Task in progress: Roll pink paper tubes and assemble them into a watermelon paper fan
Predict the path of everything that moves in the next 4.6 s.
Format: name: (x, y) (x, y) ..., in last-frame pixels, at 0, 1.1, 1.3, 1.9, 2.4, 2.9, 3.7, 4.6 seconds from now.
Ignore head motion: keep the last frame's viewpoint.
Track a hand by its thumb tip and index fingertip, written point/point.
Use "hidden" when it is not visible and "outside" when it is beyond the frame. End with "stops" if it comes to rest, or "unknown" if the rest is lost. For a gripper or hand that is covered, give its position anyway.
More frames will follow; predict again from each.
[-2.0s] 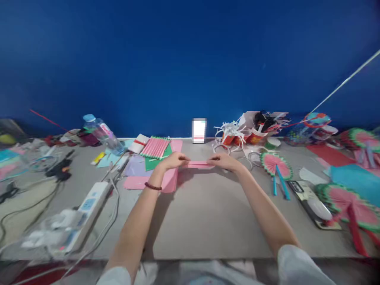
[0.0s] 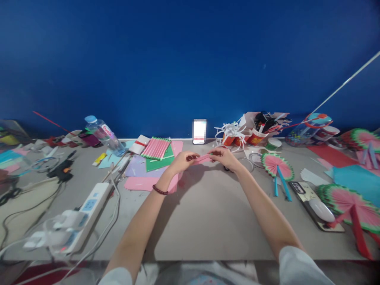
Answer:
left hand: (199, 160)/(201, 157) (202, 155)/(203, 151) (202, 154)/(203, 150) (200, 154)/(203, 148) (198, 154)/(204, 148) (198, 154)/(203, 147) (203, 155)/(204, 155) (204, 155)/(204, 156)

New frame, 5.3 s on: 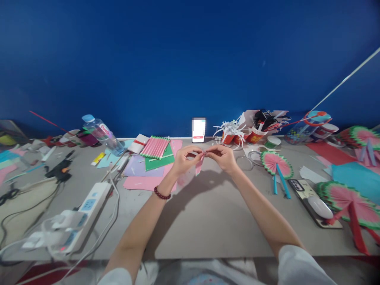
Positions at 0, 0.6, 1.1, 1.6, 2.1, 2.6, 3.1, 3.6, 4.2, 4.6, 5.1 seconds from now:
pink pleated paper strip with green ends: (200, 159) (200, 159) (201, 157) (202, 157) (202, 159) (202, 159) (200, 162) (201, 166) (202, 169) (199, 167) (199, 167)
left hand: (204, 155)/(203, 155) (203, 154)/(205, 154) (202, 156)/(206, 153) (201, 155)/(205, 153) (203, 157)/(207, 156) (203, 155)/(207, 155) (205, 155)/(205, 152) (201, 150)/(200, 148) (204, 153)/(200, 149) (197, 148)/(193, 149) (197, 148)/(193, 147)
right hand: (205, 155)/(206, 152) (206, 154)/(205, 151) (206, 154)/(205, 152) (206, 153)/(206, 154) (206, 156)/(208, 155) (206, 155)/(206, 154) (206, 153)/(207, 153) (201, 158)/(201, 156) (203, 158)/(203, 160) (199, 162)/(198, 164) (199, 161)/(198, 163)

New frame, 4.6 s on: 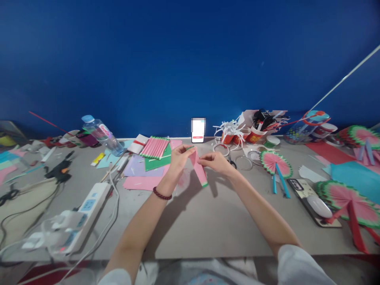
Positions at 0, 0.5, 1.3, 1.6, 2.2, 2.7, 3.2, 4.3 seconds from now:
pink pleated paper strip with green ends: (198, 167) (199, 167) (191, 155) (192, 155) (195, 159) (204, 170) (197, 156) (198, 157)
left hand: (197, 148)/(193, 149) (197, 147)/(192, 147) (182, 140)/(179, 142) (183, 142)/(179, 144) (191, 147)/(187, 142) (200, 153)/(198, 152) (186, 145)/(183, 144) (187, 147)/(187, 148)
right hand: (198, 162)/(198, 164) (198, 161)/(197, 163) (200, 163)/(197, 162) (201, 162)/(199, 162) (204, 162)/(196, 161) (201, 162)/(201, 166) (204, 159)/(203, 164) (207, 163)/(204, 164)

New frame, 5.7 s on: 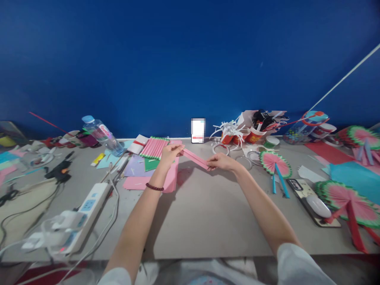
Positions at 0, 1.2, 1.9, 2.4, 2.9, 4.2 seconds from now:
left hand: (186, 146)/(184, 147) (187, 163)/(191, 164) (185, 158)/(188, 160) (188, 159)/(189, 160) (189, 160)/(189, 161) (201, 157)/(199, 156)
right hand: (205, 166)/(204, 167) (211, 162)/(210, 165) (211, 157)/(209, 159) (210, 160)/(208, 160) (208, 162)/(207, 160) (202, 159)/(204, 158)

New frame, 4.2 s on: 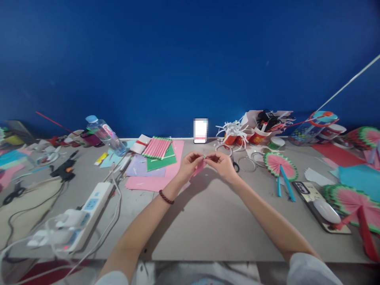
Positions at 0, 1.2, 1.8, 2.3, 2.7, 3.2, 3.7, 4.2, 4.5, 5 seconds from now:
pink pleated paper strip with green ends: (200, 165) (202, 175) (203, 174) (203, 175) (202, 178) (208, 173) (207, 171) (210, 170) (211, 169) (213, 167)
left hand: (204, 158)/(202, 157) (206, 159)/(205, 160) (211, 161)/(213, 161) (212, 161)/(213, 164) (212, 162)/(213, 165) (216, 167)/(216, 170) (214, 163)/(215, 168) (216, 169)/(218, 172) (216, 168)/(216, 173) (217, 172)/(218, 175)
right hand: (205, 160)/(207, 158) (207, 158)/(205, 154) (210, 155)/(210, 155) (210, 155)/(210, 156) (208, 158)/(208, 159) (213, 153)/(212, 154) (210, 157)/(207, 157) (213, 154)/(215, 157) stops

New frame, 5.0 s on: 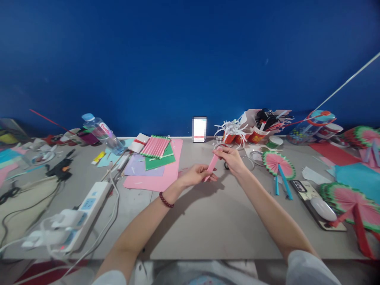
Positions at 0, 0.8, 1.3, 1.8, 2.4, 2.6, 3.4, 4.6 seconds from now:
pink pleated paper strip with green ends: (211, 166) (213, 166) (213, 167) (209, 165) (210, 170) (212, 167) (214, 166) (204, 160)
left hand: (216, 171)/(217, 173) (216, 179)/(221, 170) (217, 181)/(222, 172) (209, 167)/(211, 173) (212, 166)/(216, 166) (217, 174)/(218, 173) (219, 181)/(217, 174) (203, 158)/(204, 156)
right hand: (213, 151)/(216, 156) (215, 150)/(218, 154) (214, 151)/(218, 155) (216, 149)/(211, 148) (211, 155)/(213, 155) (212, 152)/(214, 152) (214, 150)/(217, 153) (208, 157)/(210, 155)

